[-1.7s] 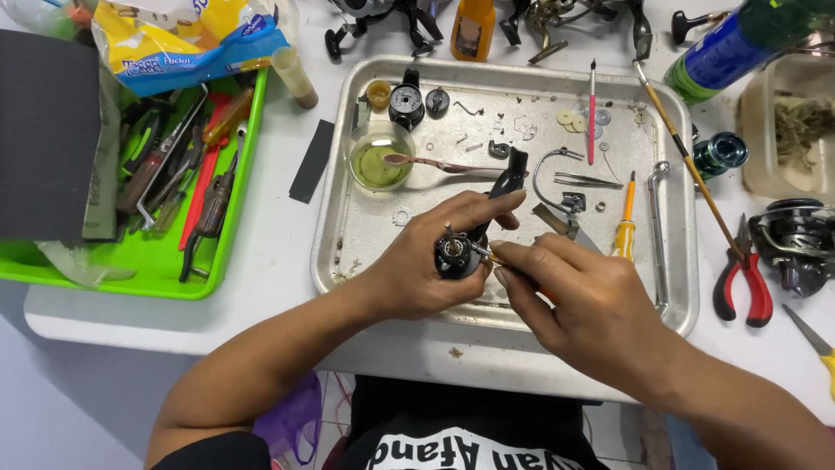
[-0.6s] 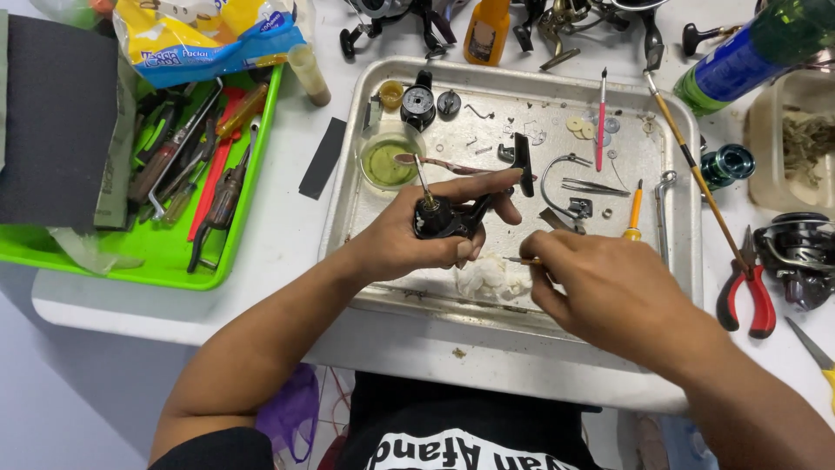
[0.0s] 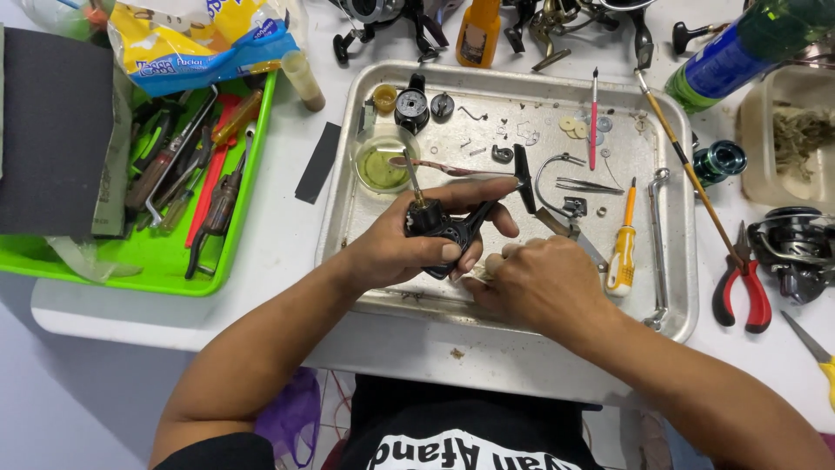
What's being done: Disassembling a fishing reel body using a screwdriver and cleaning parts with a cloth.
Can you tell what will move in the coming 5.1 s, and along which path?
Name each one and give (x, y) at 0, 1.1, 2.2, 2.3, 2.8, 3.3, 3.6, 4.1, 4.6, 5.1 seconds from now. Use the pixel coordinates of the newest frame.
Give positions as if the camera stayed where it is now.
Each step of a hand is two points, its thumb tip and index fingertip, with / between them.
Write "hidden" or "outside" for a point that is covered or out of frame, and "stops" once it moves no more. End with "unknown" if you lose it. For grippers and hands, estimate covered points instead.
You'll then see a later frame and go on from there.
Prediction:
black fishing reel body: (441, 235) (438, 218) (468, 239) (467, 239) (470, 240) (474, 245) (464, 224) (471, 240) (479, 254) (461, 220)
black and orange screwdriver: hidden (554, 236) (499, 272) (498, 273) (501, 274) (504, 274) (491, 259) (505, 272) (520, 277) (492, 257)
crumpled white cloth: (483, 272) (488, 233) hidden hidden (488, 279) stops
left hand: (459, 255)/(508, 184) (453, 231)/(486, 172) (446, 204)/(511, 182) (445, 207)/(511, 180) (466, 228)/(500, 226) (477, 220)/(495, 236) (460, 203)/(478, 205) (474, 216)/(495, 218) (485, 227)/(497, 250) (457, 198)/(472, 197)
right hand: (471, 288)/(506, 278) (511, 258)/(536, 215) (505, 284)/(494, 263) (505, 287)/(494, 263) (507, 292)/(494, 266) (500, 286)/(492, 267) (490, 277)/(488, 247) (495, 282)/(488, 264) (502, 291)/(491, 268) (487, 269)/(489, 243)

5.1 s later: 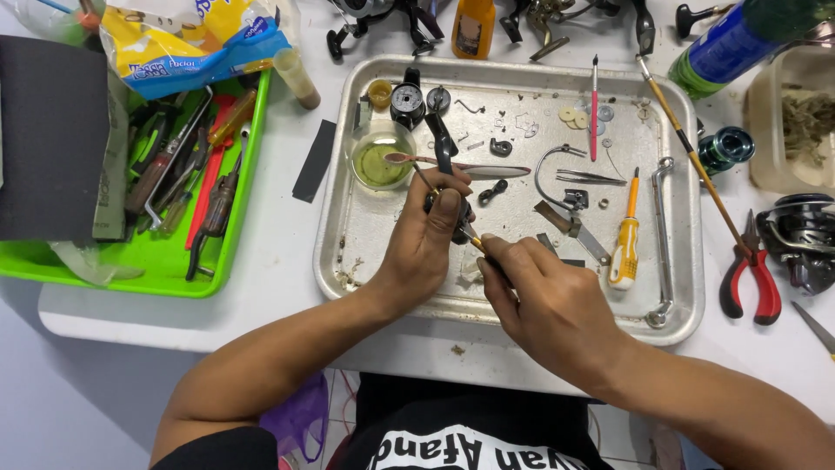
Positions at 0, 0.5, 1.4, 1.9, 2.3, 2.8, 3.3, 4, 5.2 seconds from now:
black fishing reel body: (455, 217) (450, 241) (455, 248) (477, 247) (452, 246) (469, 235) (453, 243) (470, 233) (457, 222)
black and orange screwdriver: (488, 253) (494, 262) (515, 282) (518, 274) (505, 290) (507, 287) (502, 290) (510, 278) (496, 265)
left hand: (450, 194)/(467, 192) (427, 183)/(476, 222) (439, 190)/(495, 249) (488, 221)/(473, 259) (427, 182)/(493, 246) (487, 227)/(464, 252) (431, 181)/(495, 248) (466, 203)/(469, 239) (441, 172)/(472, 221)
right hand: (483, 266)/(484, 239) (494, 267)/(491, 251) (488, 275)/(475, 262) (501, 269)/(485, 271) (478, 276)/(466, 259) (504, 280)/(481, 276) (481, 275)/(465, 259) (493, 271)/(477, 265) (479, 257)/(467, 257)

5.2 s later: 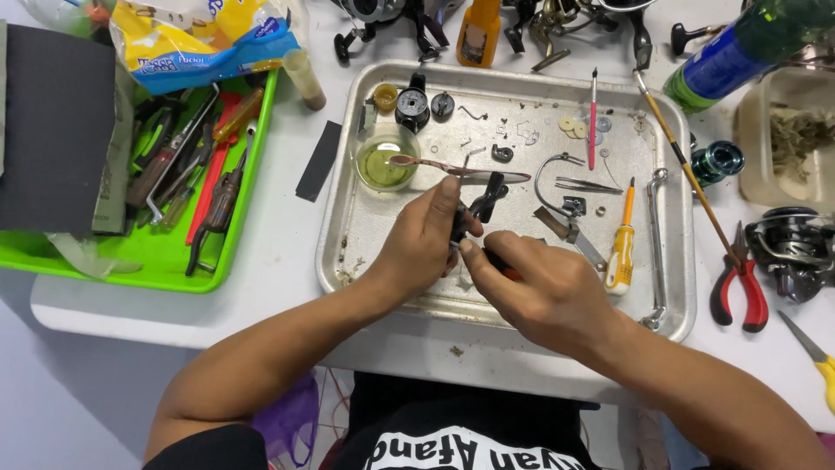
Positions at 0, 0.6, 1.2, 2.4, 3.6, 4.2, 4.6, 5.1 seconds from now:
black fishing reel body: (463, 223) (465, 220) (461, 222) (445, 217) (468, 233) (456, 215) (445, 190) (433, 178)
black and orange screwdriver: (501, 265) (506, 267) (513, 266) (604, 185) (564, 219) (539, 242) (524, 256) (496, 207)
left hand: (451, 173)/(477, 222) (457, 178)/(474, 220) (440, 174)/(481, 223) (399, 167)/(467, 188) (426, 210)/(473, 203) (418, 188)/(460, 179) (412, 170)/(446, 147) (420, 170)/(440, 147)
right hand: (485, 257)/(473, 257) (481, 258)/(477, 257) (475, 258)/(471, 252) (604, 185)/(589, 179) (552, 221)/(548, 215) (527, 275)/(538, 274) (509, 262)/(512, 247) (580, 226)/(614, 241)

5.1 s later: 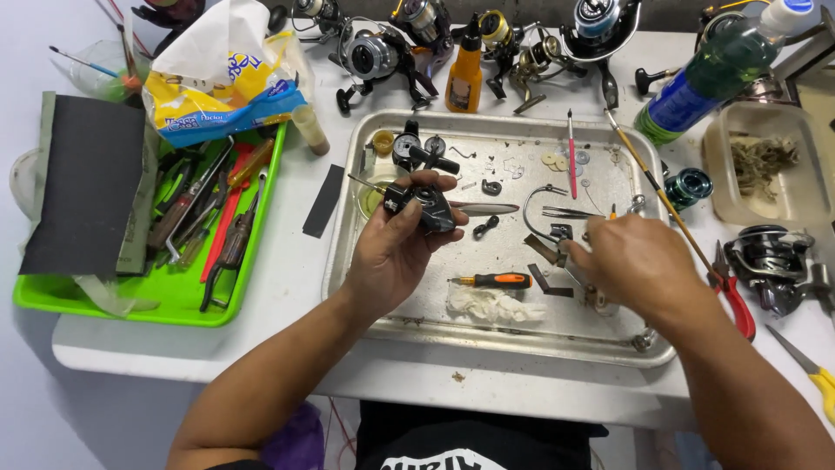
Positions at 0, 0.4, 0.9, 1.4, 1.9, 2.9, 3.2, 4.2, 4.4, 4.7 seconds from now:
black fishing reel body: (427, 209) (418, 203) (401, 201) (412, 206) (414, 207) (417, 207) (415, 203) (426, 210) stops
yellow screwdriver: (608, 261) (619, 260) (510, 262) (487, 269) (492, 265) (490, 263) (480, 243) (495, 245) stops
left hand: (415, 202)/(431, 181) (393, 193)/(427, 180) (372, 195)/(412, 174) (386, 198)/(422, 180) (398, 206)/(416, 182) (410, 212)/(423, 186) (407, 211)/(416, 181) (416, 213)/(425, 182) stops
right hand: (567, 248)/(600, 261) (619, 254)/(647, 282) (529, 278)/(518, 270) (506, 285)/(495, 282) (503, 287)/(494, 262) (496, 285)/(477, 260) (505, 260)/(486, 230) (506, 247)/(507, 254) (509, 245)/(505, 251) (496, 249)/(497, 243)

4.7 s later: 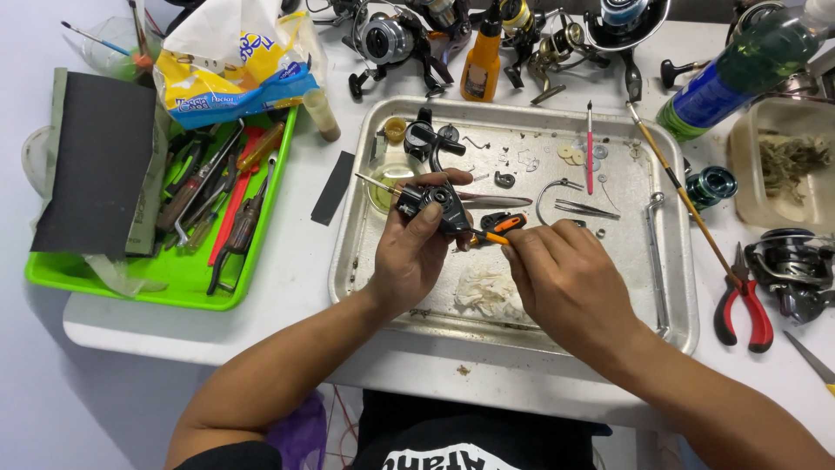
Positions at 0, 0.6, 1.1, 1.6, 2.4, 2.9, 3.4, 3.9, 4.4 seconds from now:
black fishing reel body: (442, 206) (444, 209) (446, 211) (445, 207) (447, 206) (453, 207) (433, 190) stops
black and orange screwdriver: (501, 226) (501, 226) (501, 226) (501, 226) (501, 226) (502, 236) (524, 238) stops
yellow screwdriver: (506, 242) (508, 242) (505, 244) (570, 213) (616, 302) (571, 316) stops
left hand: (431, 208)/(441, 177) (435, 209)/(444, 180) (439, 211)/(448, 183) (435, 204)/(450, 186) (434, 207)/(453, 178) (437, 201)/(462, 175) (411, 188)/(438, 158) (414, 191)/(439, 158) (418, 195)/(438, 162)
right hand: (508, 246)/(510, 239) (516, 242)/(517, 249) (513, 245)/(514, 248) (567, 217)/(583, 227) (550, 220)/(557, 195) (501, 238)/(506, 228) (527, 249)/(516, 230) (525, 244)/(517, 229) (527, 224)/(507, 225)

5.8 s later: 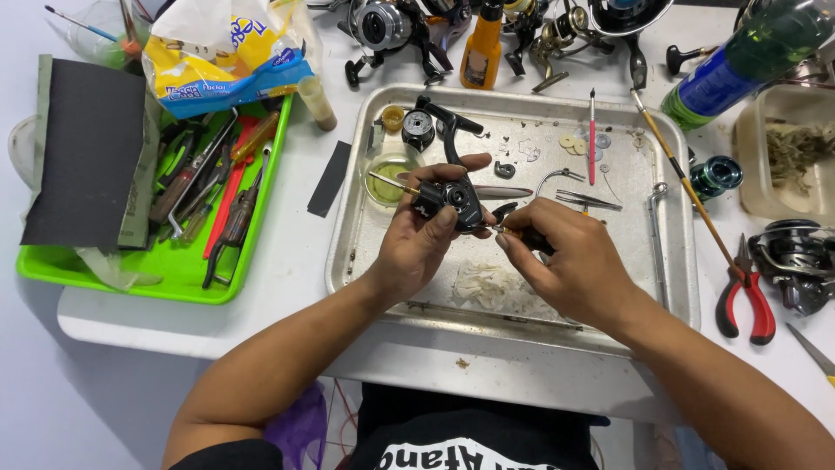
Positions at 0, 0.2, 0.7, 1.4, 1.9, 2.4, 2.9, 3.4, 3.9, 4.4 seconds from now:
black fishing reel body: (455, 204) (457, 204) (462, 207) (464, 206) (428, 186) (433, 195) (439, 207) (442, 218) (439, 193) (453, 211)
black and orange screwdriver: (527, 236) (527, 240) (531, 249) (527, 254) (602, 219) (652, 214) (650, 209) (654, 220) (607, 206) (544, 247)
small black reel end cap: (476, 225) (477, 224) (484, 227) (492, 224) (589, 219) (611, 237) (630, 249) (633, 242) hidden hidden
left hand: (450, 211)/(459, 173) (447, 207)/(460, 172) (451, 207)/(469, 176) (459, 201)/(472, 175) (433, 184)/(440, 158) (431, 201)/(442, 160) (439, 214)/(450, 171) (420, 190)/(453, 168) (414, 182)/(445, 160) (429, 204)/(468, 175)
right hand: (504, 233)/(504, 229) (503, 241)/(504, 232) (499, 236)/(499, 225) (509, 225)/(509, 226) (582, 232)/(584, 208) (630, 233)/(628, 243) (640, 241)/(634, 242) (644, 239)/(659, 241) (605, 223)/(596, 212) (541, 262)/(534, 239)

